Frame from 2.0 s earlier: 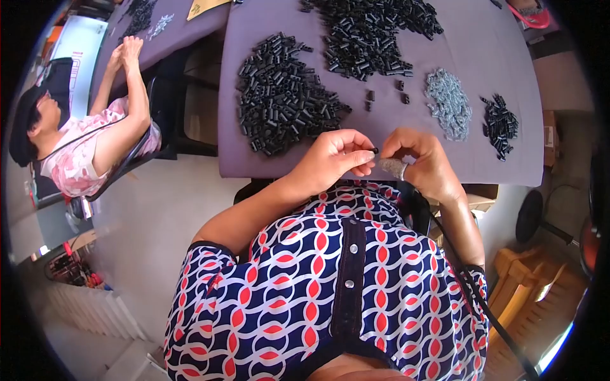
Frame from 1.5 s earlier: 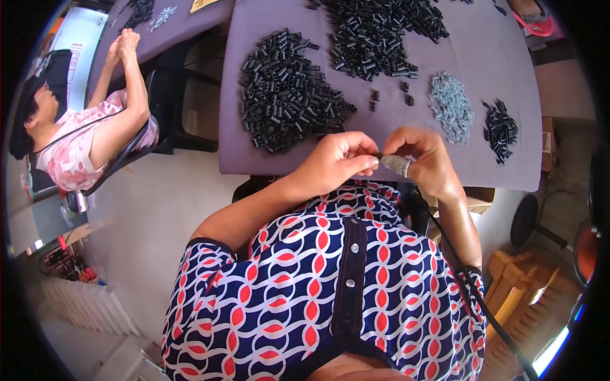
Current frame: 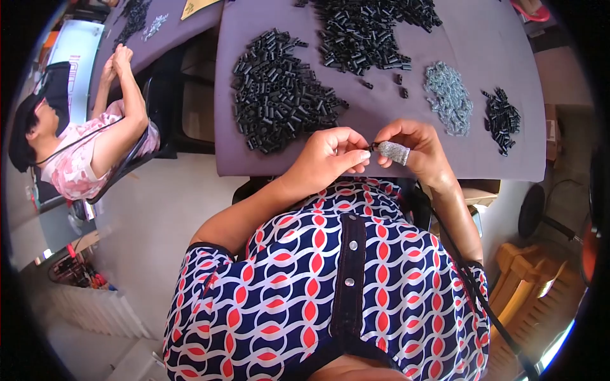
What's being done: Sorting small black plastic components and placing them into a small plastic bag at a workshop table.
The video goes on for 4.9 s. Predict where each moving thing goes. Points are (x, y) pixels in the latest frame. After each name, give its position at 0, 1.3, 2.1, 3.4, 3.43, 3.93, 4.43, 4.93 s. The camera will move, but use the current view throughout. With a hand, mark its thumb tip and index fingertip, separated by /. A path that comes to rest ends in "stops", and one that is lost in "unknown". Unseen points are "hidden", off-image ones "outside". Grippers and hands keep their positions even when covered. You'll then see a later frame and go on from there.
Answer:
small black plastic sleeve: (368, 149) (373, 134) (376, 139) hidden hidden hidden hidden hidden
small black plastic insert: (376, 145) (378, 129) hidden hidden hidden hidden hidden hidden
small black plastic sleeve: (366, 84) (366, 84) (366, 84) (366, 84) (366, 84) (366, 84) (366, 84) (369, 116)
left hand: (365, 154)/(367, 150) (369, 138)/(371, 135) (370, 137)/(378, 139) (335, 144)/(338, 121) (334, 144)/(337, 122) (332, 139)/(336, 128) (342, 122)/(350, 103) (363, 92)/(366, 85)
right hand: (385, 148)/(378, 141) (372, 149)/(374, 116) (370, 153)/(370, 127) (354, 110)/(339, 83) (349, 109)/(334, 83) (352, 114)/(327, 90) (446, 122)/(436, 95) (433, 136)/(433, 110)

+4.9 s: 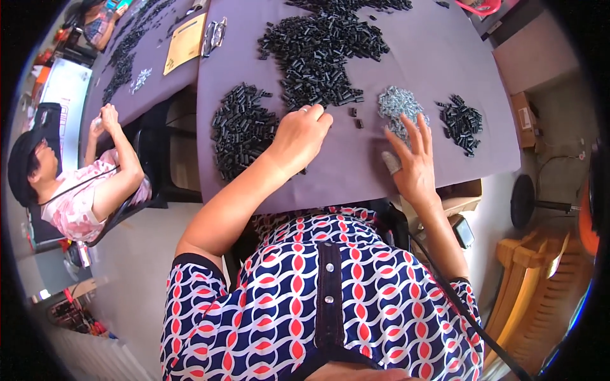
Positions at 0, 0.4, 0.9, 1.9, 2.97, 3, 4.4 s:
small black plastic sleeve: (329, 149) (333, 172) (333, 178) (330, 165) (337, 172) stops
left hand: (325, 129)/(326, 123) (330, 177)/(328, 172) (331, 185)/(335, 177) (324, 171)/(332, 168) stops
right hand: (396, 155)/(390, 132) (392, 154)/(381, 130) (384, 154)/(380, 132) (394, 132)/(380, 121) (404, 144)/(387, 127) (402, 145)/(384, 127) (348, 173)/(346, 165)

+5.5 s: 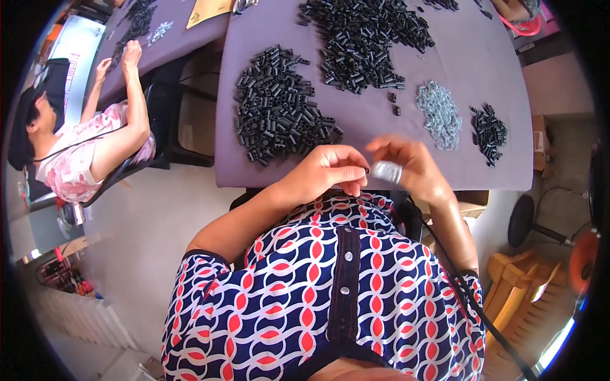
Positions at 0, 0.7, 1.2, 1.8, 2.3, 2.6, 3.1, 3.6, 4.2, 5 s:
small black plastic sleeve: (367, 170) (366, 169) (365, 170) (366, 168) (366, 165) (366, 164) (367, 166) (366, 171) (373, 157) (397, 161)
small black plastic insert: hidden hidden hidden hidden (379, 120) (385, 150) (375, 164) (376, 159) (377, 153) hidden
left hand: (360, 174)/(366, 173) (360, 170)/(366, 170) (361, 173)/(366, 172) (360, 171)/(366, 169) (359, 168)/(365, 166) (361, 167)/(365, 165) (363, 170)/(368, 167) (362, 173)/(367, 172) (368, 160)/(371, 158) (378, 167)/(381, 155)
right hand: (376, 167)/(372, 147) (403, 131)/(390, 108) (370, 104)/(361, 91) (385, 90)/(381, 78) (390, 132)/(383, 116) (386, 158)/(381, 148) (380, 171)/(378, 161) (380, 177)/(376, 169) (369, 171)/(370, 138) (397, 161)/(404, 136)

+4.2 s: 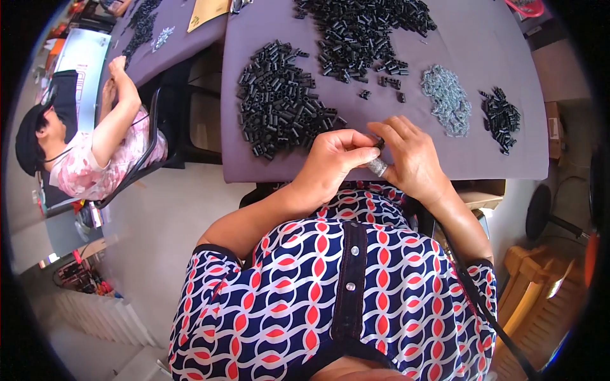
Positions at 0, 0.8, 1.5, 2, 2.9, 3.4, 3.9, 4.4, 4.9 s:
small black plastic sleeve: (377, 146) (404, 149) hidden hidden hidden hidden hidden hidden hidden
small black plastic sleeve: hidden hidden hidden hidden (376, 135) (377, 146) (379, 168) (355, 132) (353, 129)
left hand: (372, 149)/(376, 147) (384, 156)/(386, 144) (361, 95)/(364, 86) (396, 108)/(404, 100) (370, 137)/(376, 133) (371, 149)/(376, 143) (372, 167)/(379, 165) (349, 137)/(355, 134) (349, 134)/(354, 128)
right hand: (375, 160)/(374, 125) (404, 149)/(409, 122) (476, 115)/(482, 100) (425, 137)/(429, 115) (437, 140)/(431, 125) (396, 156)/(390, 142) (383, 172)/(389, 162) (378, 100)/(371, 90) (382, 104)/(373, 89)

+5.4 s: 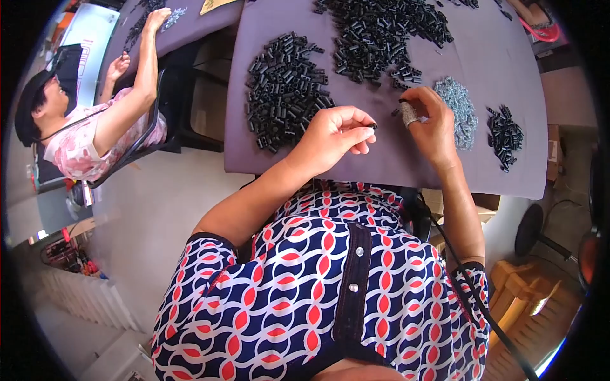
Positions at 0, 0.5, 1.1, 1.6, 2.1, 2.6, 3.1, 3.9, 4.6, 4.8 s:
small black plastic sleeve: (374, 126) (374, 126) (377, 140) (381, 127) (390, 135) hidden hidden hidden hidden hidden
small black plastic insert: (402, 100) (381, 124) (383, 123) (384, 122) hidden hidden hidden hidden hidden hidden
small black plastic insert: hidden hidden (394, 111) (394, 111) (394, 111) (394, 111) (393, 107) (388, 110) (379, 106) (381, 107)
left hand: (368, 130)/(373, 128) (371, 131)/(377, 128) (372, 142)/(377, 143) (375, 131)/(380, 132) (382, 135)/(392, 139) (386, 149)/(396, 154) (391, 113)/(391, 104) (385, 111)/(386, 107) (376, 111)/(379, 100) (374, 107)/(376, 96)
right hand: (408, 114)/(406, 98) (390, 129)/(383, 120) (386, 146)/(381, 136) (385, 156)/(387, 107) (379, 152)/(385, 124) (387, 165)/(392, 140) (495, 134)/(508, 118) (425, 152)/(432, 132) (427, 129)/(429, 117) (427, 129)/(428, 116)

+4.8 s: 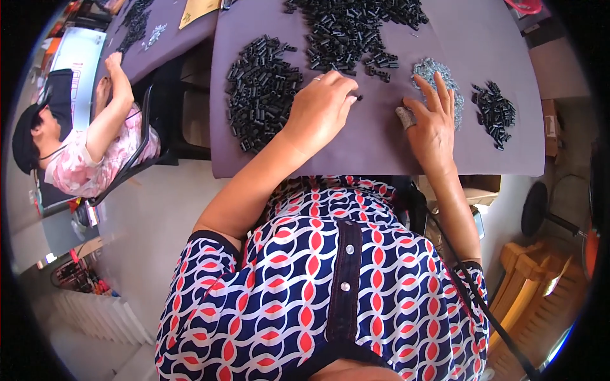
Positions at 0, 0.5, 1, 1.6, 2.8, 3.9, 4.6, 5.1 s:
small black plastic insert: (358, 97) hidden hidden hidden (357, 97) (357, 97) (357, 97) (370, 102)
small black plastic sleeve: hidden hidden hidden (380, 110) (375, 127) (373, 153) (353, 155) (345, 121)
left hand: (352, 98)/(353, 87) (371, 88)/(374, 77) (386, 81)/(392, 77) (375, 114)/(382, 105) (369, 130)/(380, 103) (365, 152)/(372, 147) (350, 160)/(354, 155) (341, 127)/(347, 120)
right hand: (411, 114)/(410, 101) (421, 126)/(416, 109) (415, 135)/(409, 116) (398, 120)/(395, 107) (393, 135)/(386, 121) (382, 152)/(380, 141) (368, 154)/(361, 138) (372, 111)/(368, 99)

